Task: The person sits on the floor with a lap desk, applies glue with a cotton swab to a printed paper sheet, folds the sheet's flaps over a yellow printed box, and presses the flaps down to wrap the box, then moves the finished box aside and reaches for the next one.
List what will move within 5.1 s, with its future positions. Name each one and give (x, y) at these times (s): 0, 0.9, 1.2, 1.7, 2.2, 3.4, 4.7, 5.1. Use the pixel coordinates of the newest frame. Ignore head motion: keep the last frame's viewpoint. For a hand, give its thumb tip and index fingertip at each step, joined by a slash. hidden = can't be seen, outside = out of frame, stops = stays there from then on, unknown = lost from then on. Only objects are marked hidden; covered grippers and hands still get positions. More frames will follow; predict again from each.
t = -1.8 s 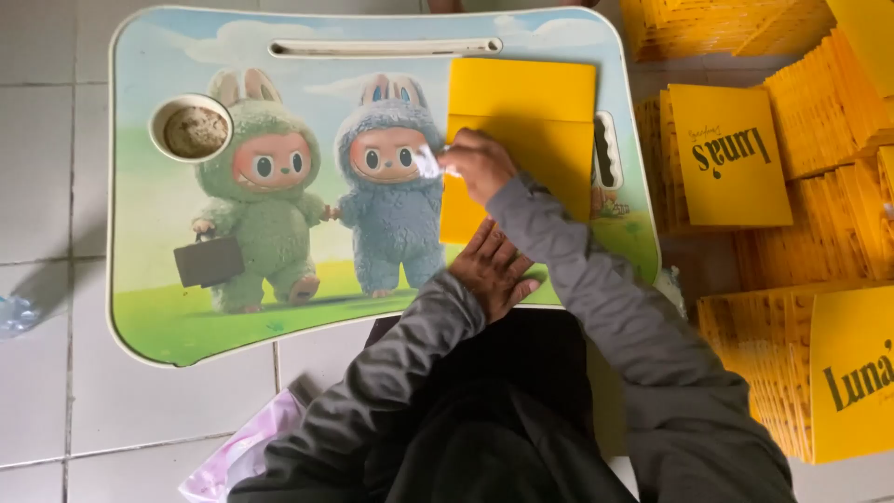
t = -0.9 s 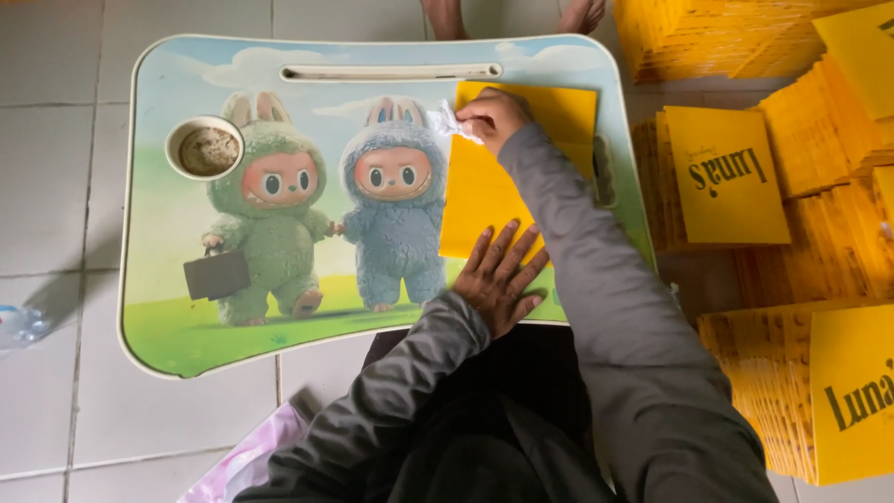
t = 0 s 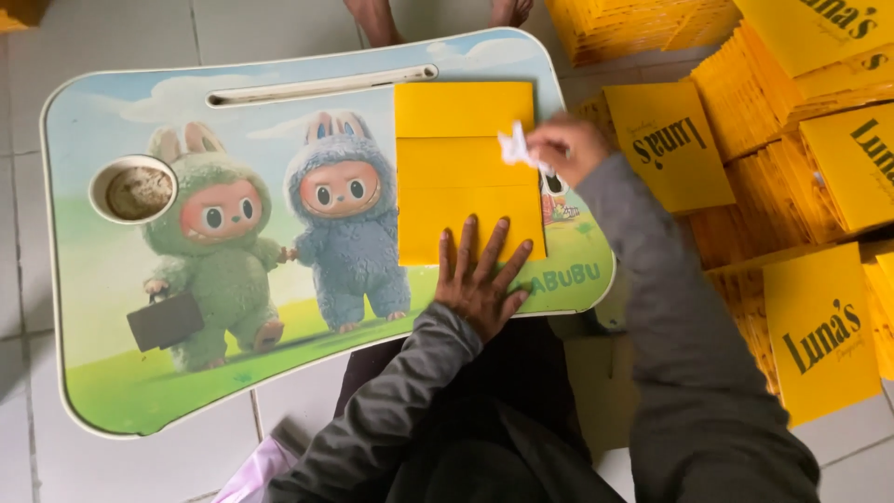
yellow Luna's box: (468, 173) (464, 158) (469, 166) (466, 170) (483, 173) (447, 156) (466, 152) (486, 174)
crumpled white tissue: (520, 147) (378, 216) (427, 124) (505, 190) (509, 155) (456, 152) (370, 223) (375, 248)
left hand: (528, 288)/(532, 242) (525, 296)/(502, 253) (527, 289)/(523, 243) (527, 285)/(530, 239) (498, 246)/(469, 190) (482, 245)/(483, 218) (399, 213)/(362, 189) (405, 236)/(368, 216)
right hand: (532, 152)/(526, 145) (400, 212)/(392, 219) (438, 132)/(432, 127) (524, 203)/(515, 196) (520, 168)/(519, 162) (480, 151)/(488, 157) (525, 221)/(574, 168) (506, 226)/(560, 176)

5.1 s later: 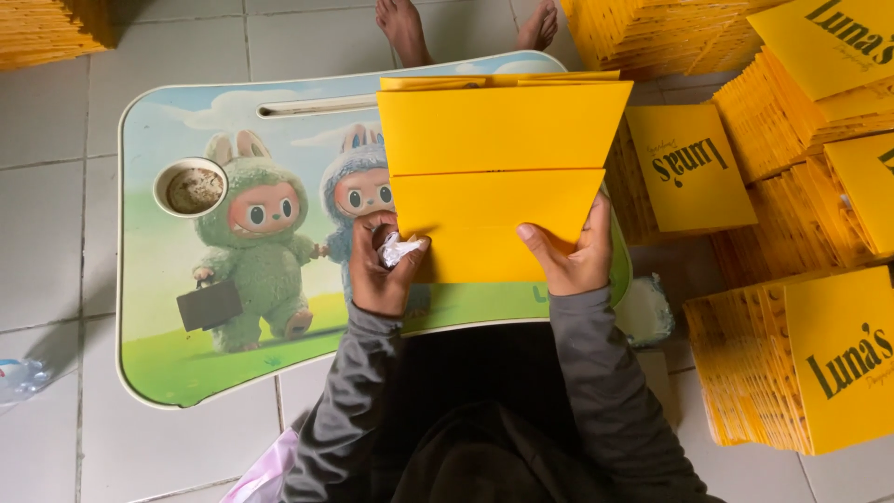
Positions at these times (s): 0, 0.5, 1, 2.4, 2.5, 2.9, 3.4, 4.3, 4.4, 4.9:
yellow Luna's box: (499, 179) (503, 173) (511, 241) (667, 159) (689, 162) (701, 158) stops
yellow Luna's box: (842, 359) (842, 359) (842, 359) (842, 359) (842, 359) (842, 359) outside (519, 197) (523, 197) (525, 230)
crumpled white tissue: (398, 249) (387, 249) (355, 267) (602, 161) (604, 161) (691, 279) (714, 271) (423, 226) (422, 219) (456, 175)
left hand: (425, 239)/(392, 220) (412, 235)/(388, 203) (385, 268)/(394, 252) (604, 157)/(586, 119) (617, 168)/(593, 124) (707, 289)/(708, 253) (747, 281)/(737, 257) (424, 215)/(458, 184) (440, 212)/(461, 182) (461, 177)/(459, 148)
right hand: (520, 228)/(569, 180) (554, 236)/(577, 203) (557, 277)/(544, 281) (695, 194)/(735, 218) (709, 212)/(774, 215) (774, 405)/(811, 430) (862, 435)/outside (592, 231)/(594, 198) (619, 252)/(608, 230) (569, 321)/(584, 289)

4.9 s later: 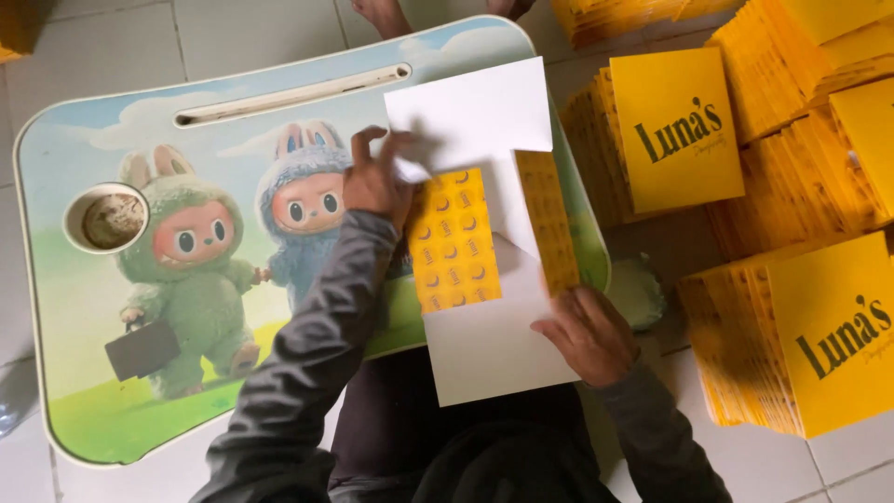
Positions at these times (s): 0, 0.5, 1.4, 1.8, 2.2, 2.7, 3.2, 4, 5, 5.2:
yellow Luna's box: (482, 231) (488, 242) (493, 257) (499, 254) (502, 243) (495, 250) (484, 254) (489, 247) (484, 250) (478, 249)
crumpled white tissue: (409, 170) (349, 193) (394, 261) (403, 277) (451, 298) (447, 297) (428, 298) (442, 301) (513, 291) (507, 292)
grey cardboard sheet: hidden hidden (629, 392) (578, 332) (502, 245) (496, 247) (483, 252) (487, 248) (484, 250) (472, 250)
left hand: (415, 172)/(407, 141) (361, 215)/(370, 199) (423, 246)/(409, 203) (417, 252)/(413, 222) (475, 286)/(464, 237) (472, 291)/(462, 236) (459, 298)/(449, 238) (467, 297)/(450, 239) (514, 259)/(513, 240) (510, 258)/(535, 228)
right hand: (536, 324)/(550, 289) (552, 306)/(609, 232) (683, 434)/(691, 421) unknown

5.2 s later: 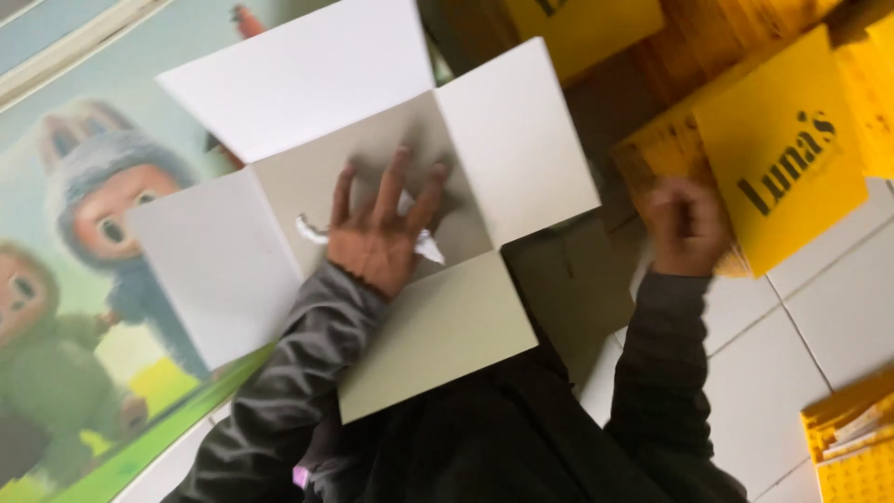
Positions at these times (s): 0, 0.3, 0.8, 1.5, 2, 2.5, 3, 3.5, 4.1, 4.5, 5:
cotton swab glue stick: hidden hidden hidden hidden hidden (606, 201) (552, 240) (507, 257) (583, 199) (563, 136) (553, 99)
left hand: (423, 204)/(441, 165) (439, 206)/(467, 161) (438, 208)/(472, 163) (437, 208)/(473, 165) (439, 207)/(474, 165) stops
right hand: (660, 203)/(664, 190) (564, 259)/(568, 256) (581, 240)/(577, 243) (566, 217)/(569, 200) (582, 215)/(580, 202) (636, 207)/(638, 203) (584, 255)/(578, 250) (537, 278)/(522, 273) (609, 211)/(597, 205) (592, 137)/(578, 136) (575, 90)/(566, 91)

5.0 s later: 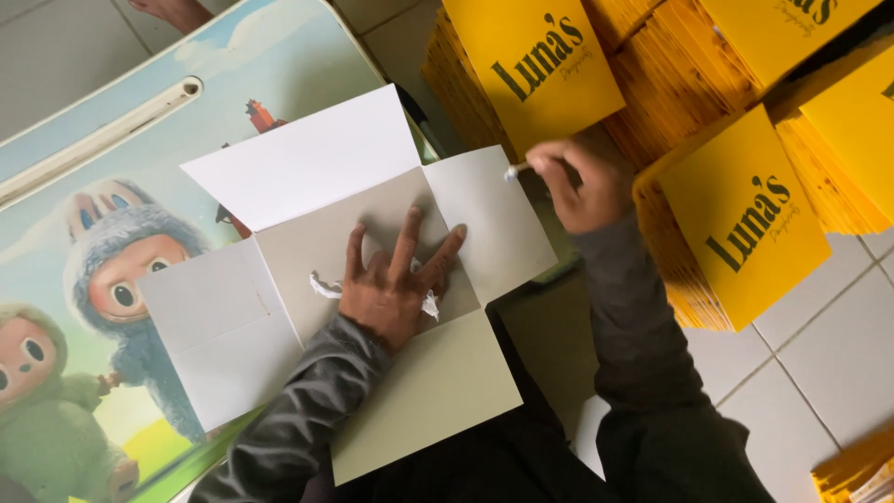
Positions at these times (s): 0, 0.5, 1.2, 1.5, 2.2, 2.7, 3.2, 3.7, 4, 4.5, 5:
yellow Luna's box: (367, 277) (368, 277) (372, 283) (371, 284) (372, 287) (368, 288) (370, 300) (369, 286) (374, 280) (374, 279) (388, 278)
crumpled white tissue: (430, 305) (431, 305) (431, 303) (431, 306) (431, 308) (327, 297) (406, 295) (402, 318) (402, 320) (400, 325) (408, 324)
grey cardboard sheet: (367, 274) (368, 274) (373, 276) (372, 277) (373, 280) (307, 271) stops
cotton swab glue stick: (520, 169) (546, 226) (457, 153) (487, 157) (522, 146) (537, 240) (446, 218) (554, 247) (554, 250) (549, 266) (537, 229)
left hand: (428, 265)/(461, 229) (427, 264)/(462, 227) (434, 265)/(462, 227) (434, 266)/(461, 229) (437, 266)/(461, 230) (363, 265)/(372, 227) (407, 267)/(405, 242) (413, 286)/(396, 246) (416, 289)/(399, 243) (411, 291)/(399, 245) (420, 304)/(405, 256)
right hand: (537, 161)/(530, 162) (560, 207)/(552, 208) (465, 155)/(455, 146) (508, 144)/(501, 136) (559, 141)/(551, 128) (562, 178)/(543, 199) (454, 179)/(446, 198) (566, 248)/(566, 243) (561, 248)/(559, 245) (569, 260)/(565, 260) (585, 228)/(579, 223)

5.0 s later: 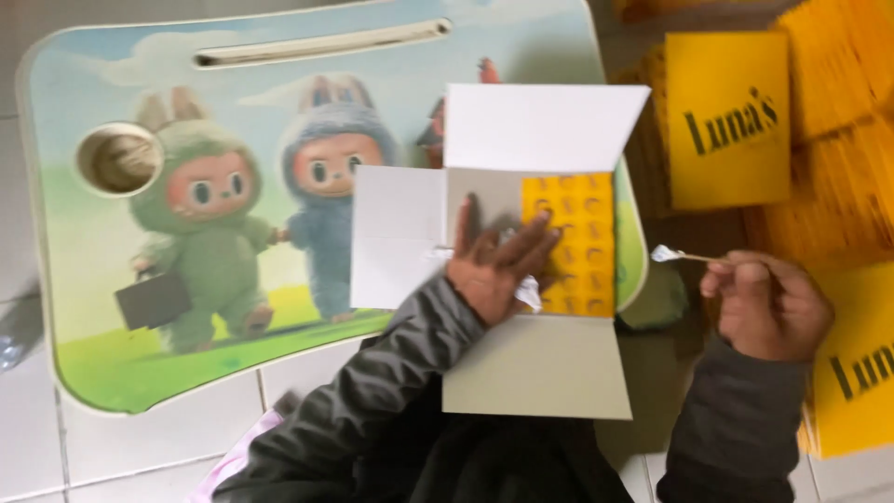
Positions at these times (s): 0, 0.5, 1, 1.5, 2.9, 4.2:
yellow Luna's box: (528, 245) (515, 245) (516, 244) (526, 251) (549, 244) (520, 238)
cotton swab glue stick: (682, 256) (431, 166) (439, 164) (359, 168) (351, 245) (403, 301)
left hand: (545, 279)/(554, 231) (536, 257)/(539, 243) (539, 258)/(541, 237) (525, 256)/(527, 250) (467, 285)/(469, 280) (518, 309)/(511, 299)
right hand: (735, 271)/(731, 264) (452, 148)/(448, 140) (458, 153)/(451, 143) (379, 153)/(370, 149) (370, 242)/(351, 241) (419, 285)/(409, 299)

